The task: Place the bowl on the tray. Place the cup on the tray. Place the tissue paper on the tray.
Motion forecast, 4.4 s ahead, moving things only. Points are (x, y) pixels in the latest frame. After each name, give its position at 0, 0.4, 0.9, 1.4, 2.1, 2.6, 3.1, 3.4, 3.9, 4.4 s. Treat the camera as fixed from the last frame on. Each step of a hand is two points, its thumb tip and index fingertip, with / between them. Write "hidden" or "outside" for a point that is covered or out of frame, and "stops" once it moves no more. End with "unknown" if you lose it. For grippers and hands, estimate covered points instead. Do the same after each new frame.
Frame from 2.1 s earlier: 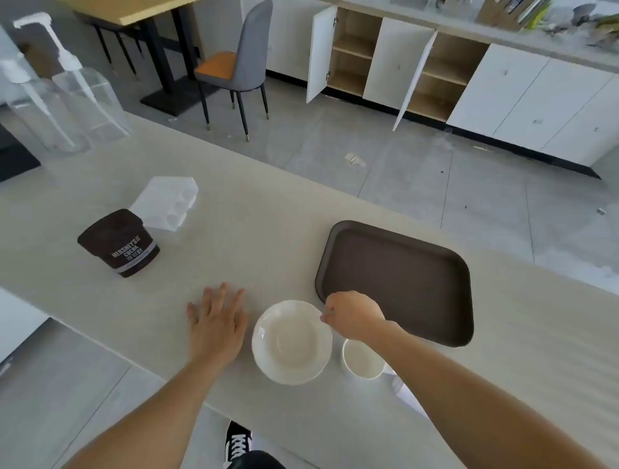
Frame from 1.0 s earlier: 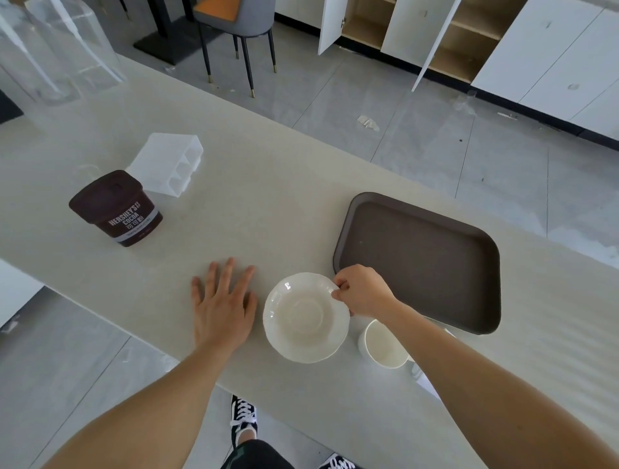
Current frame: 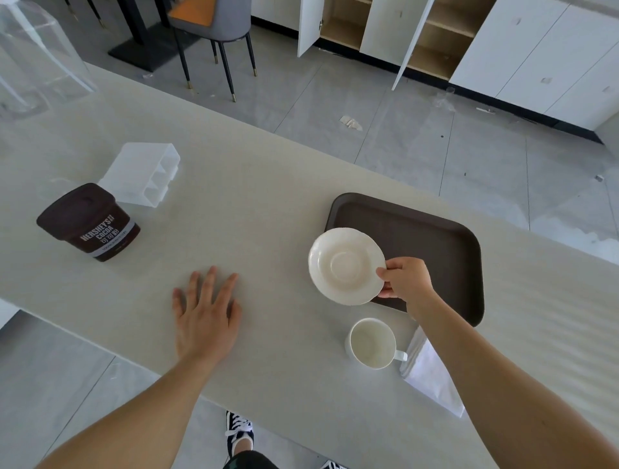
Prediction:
white shallow bowl: (346, 266) (360, 256) stops
white cup with handle: (371, 343) (371, 343) (371, 343) (371, 343) (398, 316) (420, 276) stops
left hand: (232, 303)/(229, 278) (232, 303)/(230, 277) (232, 303)/(230, 276) (232, 303)/(230, 278) (232, 303)/(229, 277) (230, 304)/(229, 277) (231, 304)/(228, 278) (232, 304)/(229, 278) (233, 304)/(228, 279) (287, 306)/(271, 281)
right hand: (378, 271)/(378, 270) (389, 269)/(390, 266) (388, 266)/(391, 265) (414, 362)/(405, 344) (428, 324)/(420, 317) (447, 279)/(442, 275) (445, 276)/(438, 271) (446, 275)/(437, 268) (469, 344)/(467, 334) (442, 362)/(455, 351)

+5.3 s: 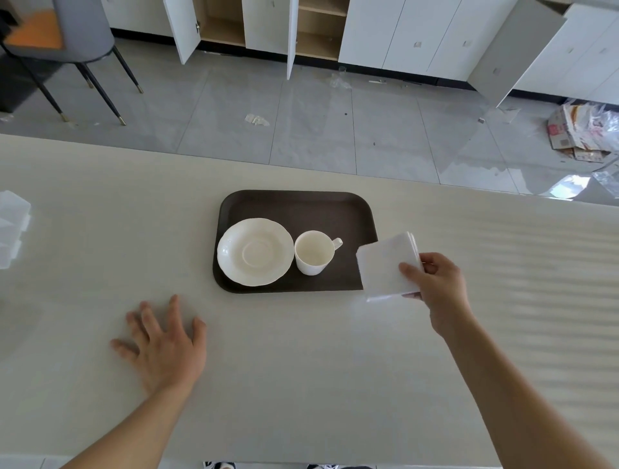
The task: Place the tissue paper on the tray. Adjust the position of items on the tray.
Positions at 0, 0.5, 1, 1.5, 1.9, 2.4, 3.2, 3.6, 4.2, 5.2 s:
white shallow bowl: (255, 251) (255, 251) (255, 251) (255, 251) (255, 251) (256, 252) (259, 234) (259, 226) (253, 216) (249, 212)
folded white tissue paper: (389, 267) (368, 250) (364, 254) (345, 245) stops
right hand: (402, 267)/(410, 260) (370, 260)/(375, 266) (367, 281)/(370, 289) (352, 242)/(353, 243) (300, 206)/(300, 207) (274, 225)/(278, 224) (278, 206)/(279, 212) (284, 202)/(284, 207) (287, 208)/(286, 208) (281, 208)/(284, 209)

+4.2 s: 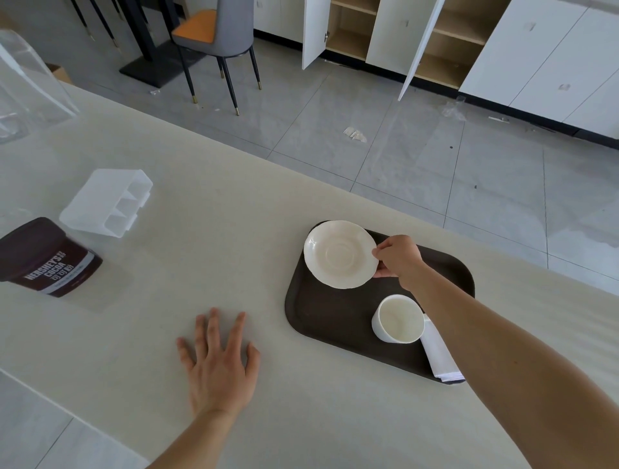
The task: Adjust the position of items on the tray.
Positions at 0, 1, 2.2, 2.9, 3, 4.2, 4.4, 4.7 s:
white cup with handle: (399, 319) (399, 319) (403, 293) (408, 271) (407, 269) (403, 264) stops
right hand: (376, 253)/(375, 253) (371, 253)/(374, 254) (435, 299)/(428, 298) (416, 289)/(417, 301) (410, 288)/(412, 300) (392, 279)/(396, 293) stops

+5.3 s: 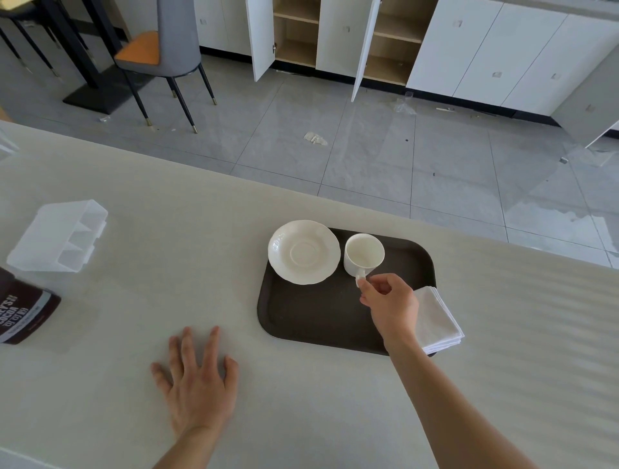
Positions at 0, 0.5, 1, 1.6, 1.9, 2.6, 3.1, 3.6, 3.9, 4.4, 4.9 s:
folded white tissue paper: (433, 320) (445, 334) (467, 339) (469, 327) (469, 323) (465, 296) (466, 274) (466, 255) (462, 245) (457, 244) (454, 241)
left hand: (225, 361)/(213, 332) (231, 360)/(216, 335) (358, 360)/(359, 340) (396, 345)/(383, 322) (392, 339)/(391, 325) (382, 330)/(382, 321) (373, 308)/(382, 313) (372, 309)/(387, 305) (389, 302)/(395, 291) (401, 311)/(396, 286) (410, 320)/(398, 280)
right hand: (361, 277)/(367, 284) (439, 313)/(439, 304) (450, 327)/(453, 329) (429, 327)/(435, 334) (433, 346)/(434, 327) (425, 336)/(431, 330) (430, 320)/(431, 318) (428, 303)/(433, 303) (426, 294)/(429, 294) (418, 294)/(420, 275) (411, 274)/(419, 249)

